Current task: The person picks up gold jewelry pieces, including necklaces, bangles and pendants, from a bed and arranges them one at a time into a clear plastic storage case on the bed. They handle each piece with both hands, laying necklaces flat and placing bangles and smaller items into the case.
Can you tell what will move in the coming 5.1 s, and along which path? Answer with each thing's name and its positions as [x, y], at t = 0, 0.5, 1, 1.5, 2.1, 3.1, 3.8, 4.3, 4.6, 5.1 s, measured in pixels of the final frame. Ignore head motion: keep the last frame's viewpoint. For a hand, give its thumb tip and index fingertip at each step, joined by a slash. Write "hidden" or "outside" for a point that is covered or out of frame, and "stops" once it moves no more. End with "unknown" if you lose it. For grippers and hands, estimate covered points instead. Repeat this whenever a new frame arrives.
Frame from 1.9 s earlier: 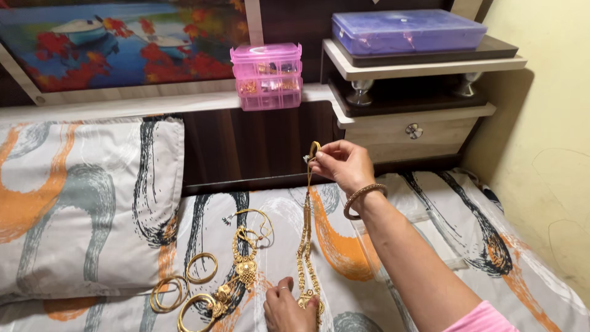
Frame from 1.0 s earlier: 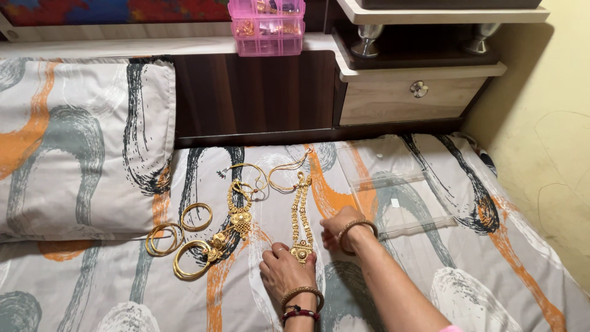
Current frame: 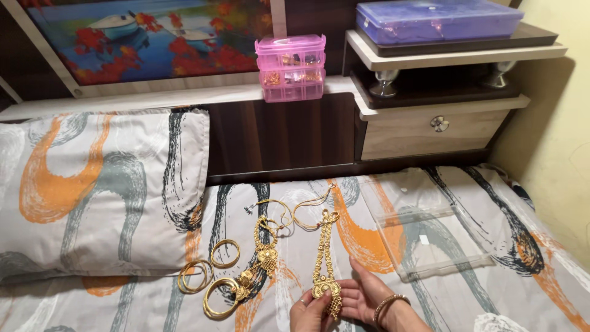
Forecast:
long gold pendant necklace: [324, 256] [327, 251] [328, 226] [327, 193] [334, 153] [338, 165] [348, 137] [367, 147] [371, 149] [361, 154]
left hand: [329, 291]/[328, 284] [328, 281]/[330, 275] [323, 249]/[328, 241] [319, 220]/[327, 213] [327, 179]/[335, 171] [302, 224]/[307, 218] [338, 224]/[334, 209] [378, 195]/[369, 179] [376, 176]/[382, 167] [355, 197]/[360, 185]
right hand: [351, 258]/[332, 284] [349, 237]/[316, 258] [359, 188]/[316, 210] [366, 145]/[310, 171] [388, 98]/[316, 129] [381, 94]/[364, 99] outside/[327, 35] [359, 58]/[340, 86] [365, 51]/[345, 79] [369, 49]/[354, 74]

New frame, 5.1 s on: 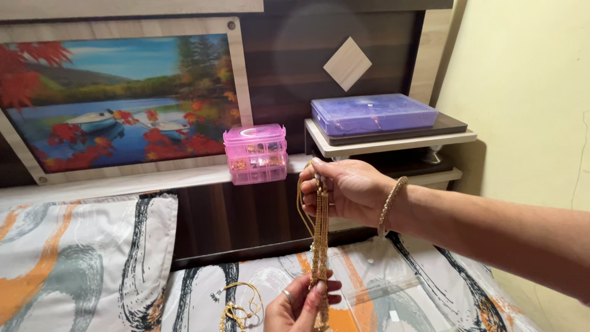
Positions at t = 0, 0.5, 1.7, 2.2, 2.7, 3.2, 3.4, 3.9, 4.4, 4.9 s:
long gold pendant necklace: [321, 244] [319, 245] [324, 261] [317, 272] [315, 280] [326, 251] [347, 239] [400, 246] [405, 246] [375, 261]
clear plastic hinged case: [385, 293] [385, 293] [385, 293] [385, 293] [385, 293] [385, 293] [385, 293] [385, 293] [400, 301] [327, 315]
left hand: [320, 285]/[326, 271] [324, 278]/[330, 263] [322, 246]/[329, 238] [318, 229]/[311, 223] [312, 233]/[304, 225] [307, 239]/[301, 232] [310, 253]/[308, 248] [358, 314]/[359, 302] outside/[346, 324] outside
right hand: [318, 160]/[307, 180] [310, 146]/[294, 166] [314, 142]/[298, 159] [327, 214]/[338, 233] [307, 220]/[291, 229] [330, 190]/[319, 199] [354, 177]/[343, 189] [405, 180]/[395, 191] [407, 188]/[396, 199] [376, 189]/[364, 201]

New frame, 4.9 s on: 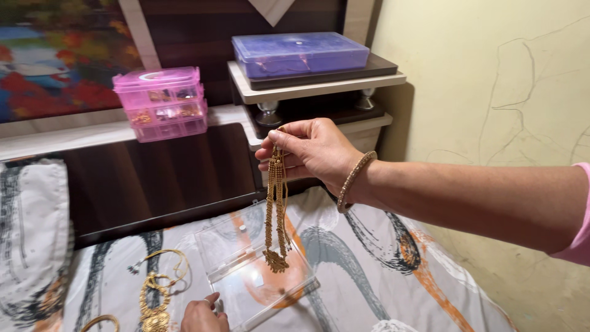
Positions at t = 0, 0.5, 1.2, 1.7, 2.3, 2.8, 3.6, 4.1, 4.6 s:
long gold pendant necklace: [276, 210] [223, 237] [231, 241] [255, 273] [259, 274] [253, 277] [266, 273] [253, 286] [257, 283]
clear plastic hinged case: [254, 266] [237, 266] stops
left hand: [219, 318]/[214, 295] [177, 241]/[195, 226] [231, 276]/[231, 270] [233, 290]/[233, 275] [228, 310]/[231, 299] [249, 288]/[241, 261] [265, 290]/[256, 263] [245, 307]/[233, 280] [248, 306]/[250, 291]
right hand: [273, 132]/[264, 146] [210, 164]/[205, 178] [238, 172]/[233, 186] [280, 208]/[276, 219] [279, 213]/[276, 225] [271, 226]/[268, 237] [280, 216]/[278, 225] [280, 235]/[279, 238] [278, 248]/[275, 250]

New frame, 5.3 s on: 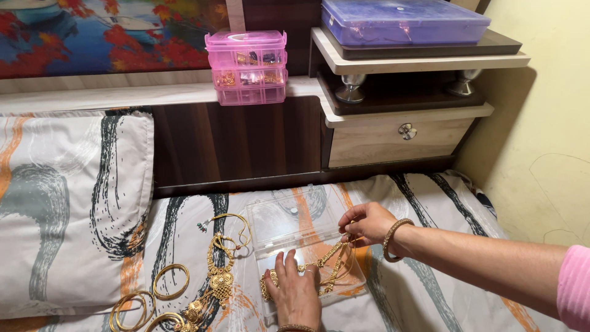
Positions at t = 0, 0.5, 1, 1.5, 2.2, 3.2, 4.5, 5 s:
long gold pendant necklace: [318, 267] [315, 267] [302, 259] [304, 259] [317, 261] [302, 260] [310, 265] [309, 267]
left hand: [310, 281]/[314, 269] [296, 287]/[294, 260] [338, 269]/[327, 253] [340, 274]/[331, 259] [310, 271]/[307, 260] [333, 259]/[323, 242] [293, 286]/[295, 274] [279, 249]/[277, 241]

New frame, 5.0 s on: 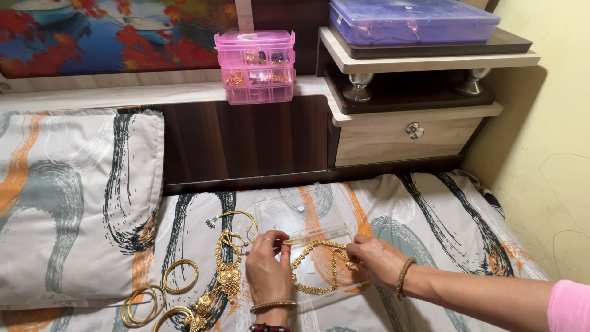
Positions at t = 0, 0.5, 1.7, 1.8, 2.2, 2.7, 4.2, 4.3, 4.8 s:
long gold pendant necklace: [315, 264] [317, 262] [310, 258] [311, 258] [313, 258] [315, 262] [307, 254] [305, 251] [305, 258]
left hand: [285, 245]/[284, 237] [306, 279]/[304, 256] [325, 282]/[321, 271] [320, 281]/[317, 271] [313, 282]/[317, 272] [302, 275]/[305, 269] [314, 283]/[320, 273] [313, 282]/[317, 264] [300, 283]/[300, 271]
right hand: [362, 265]/[355, 259] [352, 274]/[345, 267] [357, 262]/[357, 257] [358, 263]/[358, 259] [351, 261]/[354, 256] [359, 265]/[362, 260] [357, 272]/[354, 264] [348, 274]/[342, 263] [347, 278]/[349, 272]

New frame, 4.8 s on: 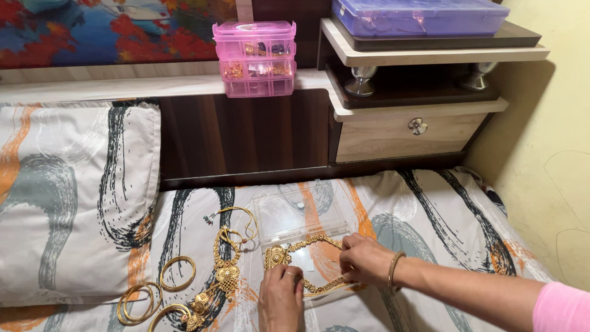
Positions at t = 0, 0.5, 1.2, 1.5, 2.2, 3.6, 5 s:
long gold pendant necklace: [304, 258] [309, 260] [307, 255] [308, 255] [306, 256] [296, 263] [292, 267]
left hand: [300, 284]/[299, 271] [309, 285]/[308, 272] [334, 278]/[329, 274] [332, 282]/[330, 279] [335, 282]/[333, 275] [278, 273]/[270, 264] [271, 284]/[267, 268]
right hand: [347, 278]/[349, 272] [353, 254]/[353, 251] [363, 277]/[360, 272] [362, 277]/[362, 272] [354, 279]/[355, 275] [324, 274]/[322, 270] [300, 283]/[296, 279]

